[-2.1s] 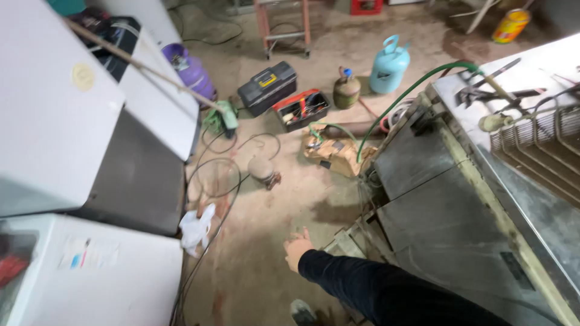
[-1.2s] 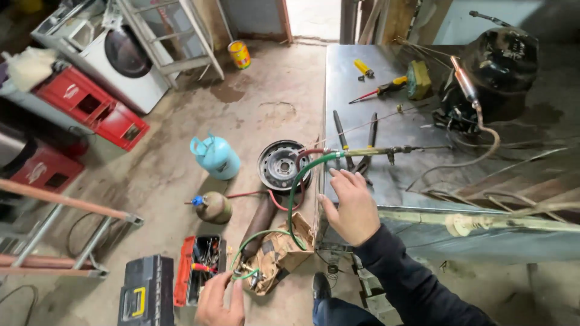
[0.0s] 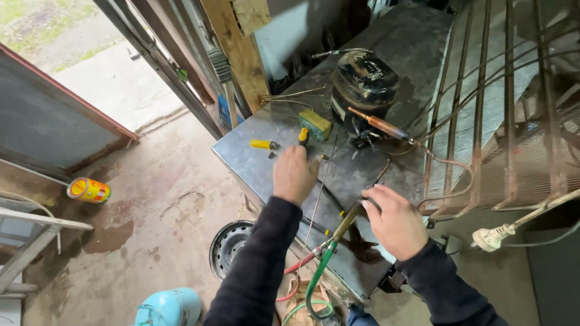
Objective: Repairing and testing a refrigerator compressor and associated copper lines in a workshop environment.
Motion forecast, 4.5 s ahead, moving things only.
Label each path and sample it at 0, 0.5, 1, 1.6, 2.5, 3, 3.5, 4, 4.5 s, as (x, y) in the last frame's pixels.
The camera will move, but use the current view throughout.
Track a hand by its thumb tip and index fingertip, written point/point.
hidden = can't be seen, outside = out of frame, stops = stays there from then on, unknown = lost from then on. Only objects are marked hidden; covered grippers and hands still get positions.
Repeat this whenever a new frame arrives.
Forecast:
brazing torch with red and green hoses: (347, 220) (341, 229) (338, 313) outside outside outside hidden hidden hidden
black and yellow slip-joint pliers: (343, 217) (343, 217) (343, 217) (343, 217) (343, 217) (343, 217) (343, 217) (343, 217) (370, 256)
long thin brazing rod: (322, 188) (322, 188) (322, 188) (322, 188) (322, 188) (322, 188) (322, 188) (322, 188) (336, 202)
left hand: (319, 161)/(304, 160) (327, 281)/(310, 262) outside outside unknown
right hand: (367, 204)/(366, 194) (357, 216)/(349, 212) (354, 316)/(337, 307) outside outside outside outside (336, 247)/(358, 212) (376, 267)/(386, 248)

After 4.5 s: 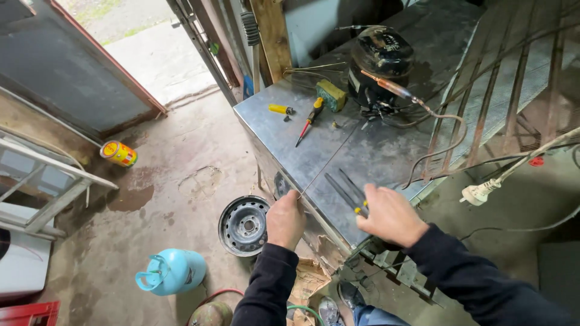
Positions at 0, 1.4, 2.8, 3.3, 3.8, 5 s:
black and yellow slip-joint pliers: (359, 206) (311, 133) (328, 160) stops
long thin brazing rod: (333, 156) (352, 150) stops
small brass valve cap: (334, 125) hidden (295, 121) hidden hidden (347, 43)
left hand: (298, 201)/(297, 198) (316, 142)/(300, 143) (295, 114)/(298, 120) (296, 76)/(298, 84) (326, 48)/(328, 51) (346, 33)/(344, 35)
right hand: (362, 215)/(374, 199) (340, 129)/(343, 125) (292, 121)/(293, 110) (283, 100)/(296, 89) (310, 64)/(320, 57) (327, 49)/(333, 45)

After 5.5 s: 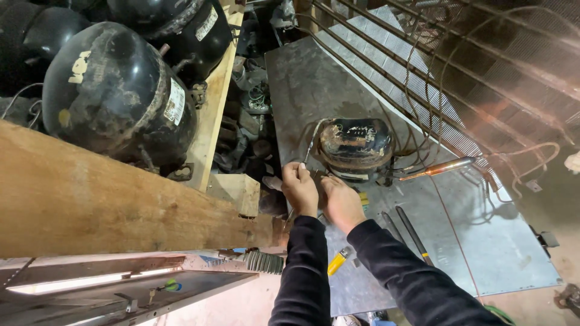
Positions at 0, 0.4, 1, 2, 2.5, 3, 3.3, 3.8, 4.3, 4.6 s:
bent thin copper tubing: (295, 215) (295, 215) (295, 215) (295, 215) (310, 179) (299, 211) (304, 214) (305, 285) (292, 316) (304, 302)
green and yellow sponge: (362, 199) (362, 199) (362, 199) (362, 199) (362, 199) (362, 199) (362, 199) (362, 199) (362, 199) (348, 198)
left hand: (301, 162)/(299, 163) (299, 163)/(297, 164) (303, 164)/(294, 167) (305, 167)/(296, 163) (304, 181)/(297, 179) (329, 283)/(323, 275) (312, 276)/(303, 269) (328, 298)/(322, 281) (313, 324)/(305, 323) (317, 307)/(308, 297)
right hand: (325, 195)/(323, 182) (329, 202)/(322, 183) (324, 198)/(322, 182) (330, 202)/(324, 184) (319, 203)/(318, 193) (314, 210)/(316, 209) (315, 210)/(307, 205) (331, 319)/(322, 297) (324, 210)/(320, 189) (353, 207)/(356, 194)

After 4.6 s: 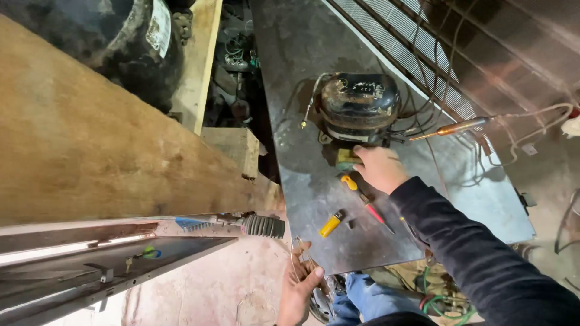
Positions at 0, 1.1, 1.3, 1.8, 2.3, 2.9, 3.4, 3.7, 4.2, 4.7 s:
black and yellow slip-joint pliers: (412, 231) (412, 231) (412, 231) (412, 231) (412, 231) (412, 231) (462, 210) (480, 216) (435, 234) (452, 275)
bent thin copper tubing: (301, 263) (289, 300) (301, 293) (290, 287) (298, 280) (302, 286) (328, 276) (340, 276) (333, 297) (329, 310)
green and yellow sponge: (348, 159) (315, 275) (328, 269) (318, 268) (325, 265) (327, 265) (351, 259) (360, 258) (356, 282) (352, 298)
yellow lighter: (332, 224) (332, 224) (332, 224) (329, 226) (380, 192) (364, 228) stops
yellow-handled red screwdriver: (362, 197) (362, 197) (362, 197) (362, 197) (362, 197) (362, 197) (413, 194) (414, 196) (408, 198) (419, 231)
left hand: (320, 268)/(308, 259) (282, 287)/(298, 273) (288, 283)/(310, 270) (287, 277)/(303, 268) (295, 272)/(309, 264) (296, 271)/(310, 265) (322, 263)/(334, 257) (332, 259)/(343, 256) (327, 279)/(340, 277) (325, 292)/(339, 290)
right hand: (356, 169)/(359, 155) (351, 226)/(353, 213) (343, 260)/(338, 238) (337, 232)/(331, 219) (375, 202)/(384, 195) (364, 214)/(374, 199) (407, 211)/(421, 193) (401, 216)/(421, 197) (412, 212)/(417, 198) (422, 237)/(428, 233)

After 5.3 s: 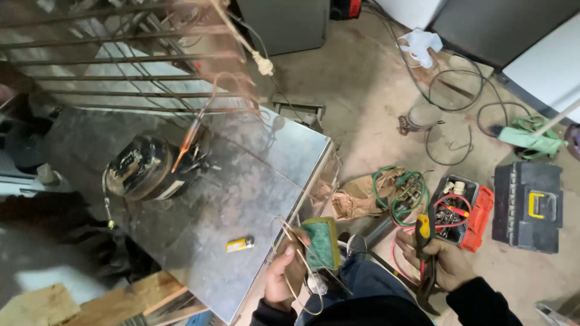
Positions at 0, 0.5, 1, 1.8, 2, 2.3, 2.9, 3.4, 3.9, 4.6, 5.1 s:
black and yellow slip-joint pliers: (426, 258) (551, 186) outside outside outside outside outside outside outside outside outside
bent thin copper tubing: (299, 264) (444, 194) (408, 31) outside outside outside outside outside outside outside outside
green and yellow sponge: (321, 243) (464, 185) (423, 10) outside outside outside outside outside outside outside outside
yellow-handled red screwdriver: (423, 231) outside outside outside outside outside outside outside outside outside outside
left hand: (288, 253)/(304, 242) (444, 161)/(452, 175) (405, 5)/outside outside outside outside outside outside outside outside outside
right hand: (429, 253)/(408, 238) outside outside outside outside outside outside outside outside outside outside

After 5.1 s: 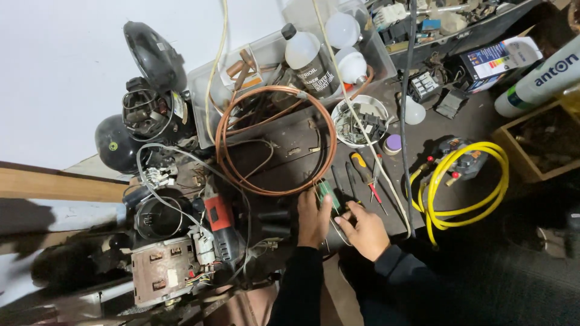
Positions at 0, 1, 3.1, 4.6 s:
bent thin copper tubing: (337, 231) (353, 179) hidden hidden
left hand: (330, 199)/(317, 186) (323, 241)/(308, 224) outside outside
right hand: (342, 217)/(349, 204) (357, 190)/(362, 184) outside outside

